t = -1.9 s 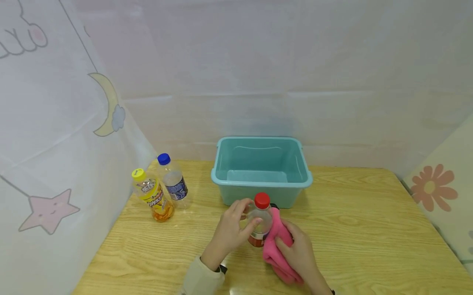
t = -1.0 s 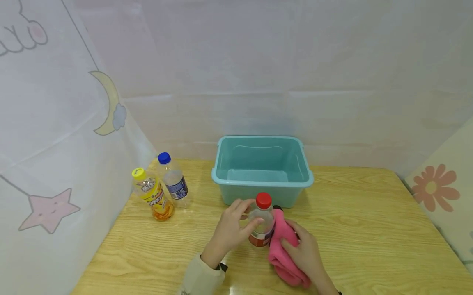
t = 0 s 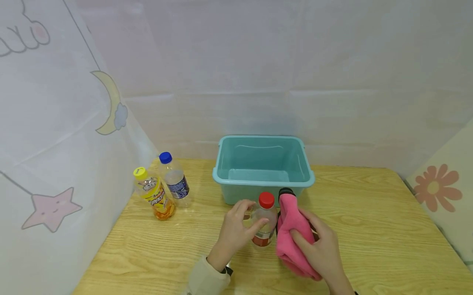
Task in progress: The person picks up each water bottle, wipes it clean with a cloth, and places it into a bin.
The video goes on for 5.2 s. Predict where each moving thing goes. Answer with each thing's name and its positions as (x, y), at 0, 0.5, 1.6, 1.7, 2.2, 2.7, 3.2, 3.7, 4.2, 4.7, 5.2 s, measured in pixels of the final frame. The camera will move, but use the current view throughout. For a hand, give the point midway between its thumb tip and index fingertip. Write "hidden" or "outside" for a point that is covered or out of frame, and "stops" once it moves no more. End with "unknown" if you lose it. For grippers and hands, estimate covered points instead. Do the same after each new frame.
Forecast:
pink cloth with black trim: (294, 236) (287, 234) (283, 235) (283, 235) (284, 238) (283, 240) (283, 247) (284, 252) (290, 249) (294, 244) (292, 241)
right hand: (300, 221) (289, 218) (283, 212) (283, 212) (284, 215) (285, 218) (286, 224) (285, 227) (293, 225) (299, 221) (295, 217)

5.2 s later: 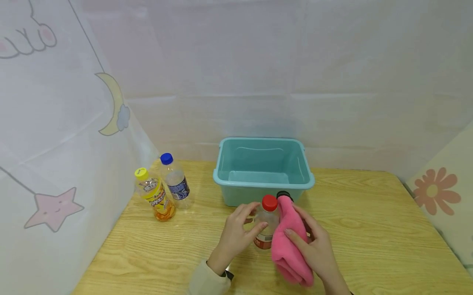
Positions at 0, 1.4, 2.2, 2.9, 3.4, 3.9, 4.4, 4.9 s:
pink cloth with black trim: (290, 242) (287, 238) (288, 240) (287, 247) (287, 253) (288, 251) (292, 246) (294, 240)
right hand: (294, 218) (287, 212) (289, 219) (289, 226) (288, 228) (291, 227) (299, 223) (301, 218)

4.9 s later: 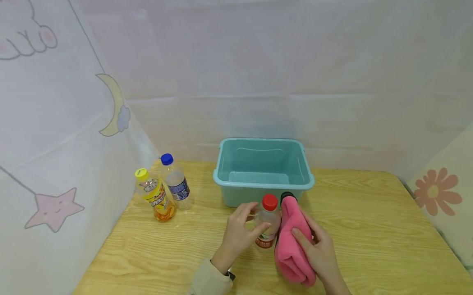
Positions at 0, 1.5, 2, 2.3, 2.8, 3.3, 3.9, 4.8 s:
pink cloth with black trim: (294, 241) (288, 235) (289, 237) (288, 240) (288, 245) (289, 249) (289, 247) (292, 236)
right hand: (301, 219) (288, 214) (289, 216) (290, 219) (290, 222) (289, 226) (293, 222) (297, 214)

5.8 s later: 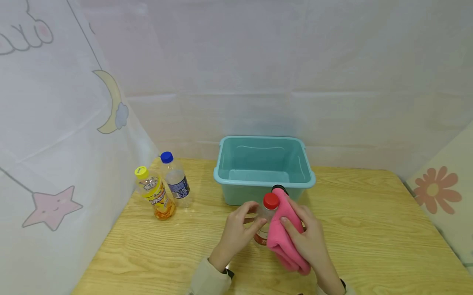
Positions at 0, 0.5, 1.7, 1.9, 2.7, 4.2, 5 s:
pink cloth with black trim: (286, 232) (286, 233) (286, 246) (286, 249) (301, 249) (325, 257) (319, 262)
right hand: (289, 209) (289, 212) (291, 221) (289, 224) (306, 225) (320, 239) (310, 242)

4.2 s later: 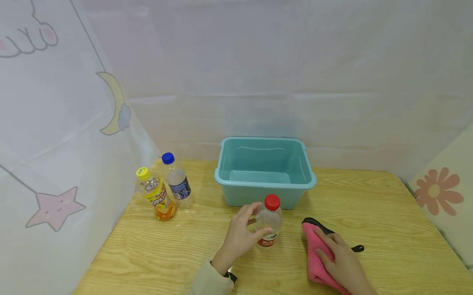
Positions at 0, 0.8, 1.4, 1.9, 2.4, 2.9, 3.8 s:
clear water bottle with red cap: hidden (270, 221) (269, 221) (269, 221) (269, 217) (273, 201) (274, 152)
right hand: (320, 240) (311, 242) (328, 198) (323, 181) (316, 178) stops

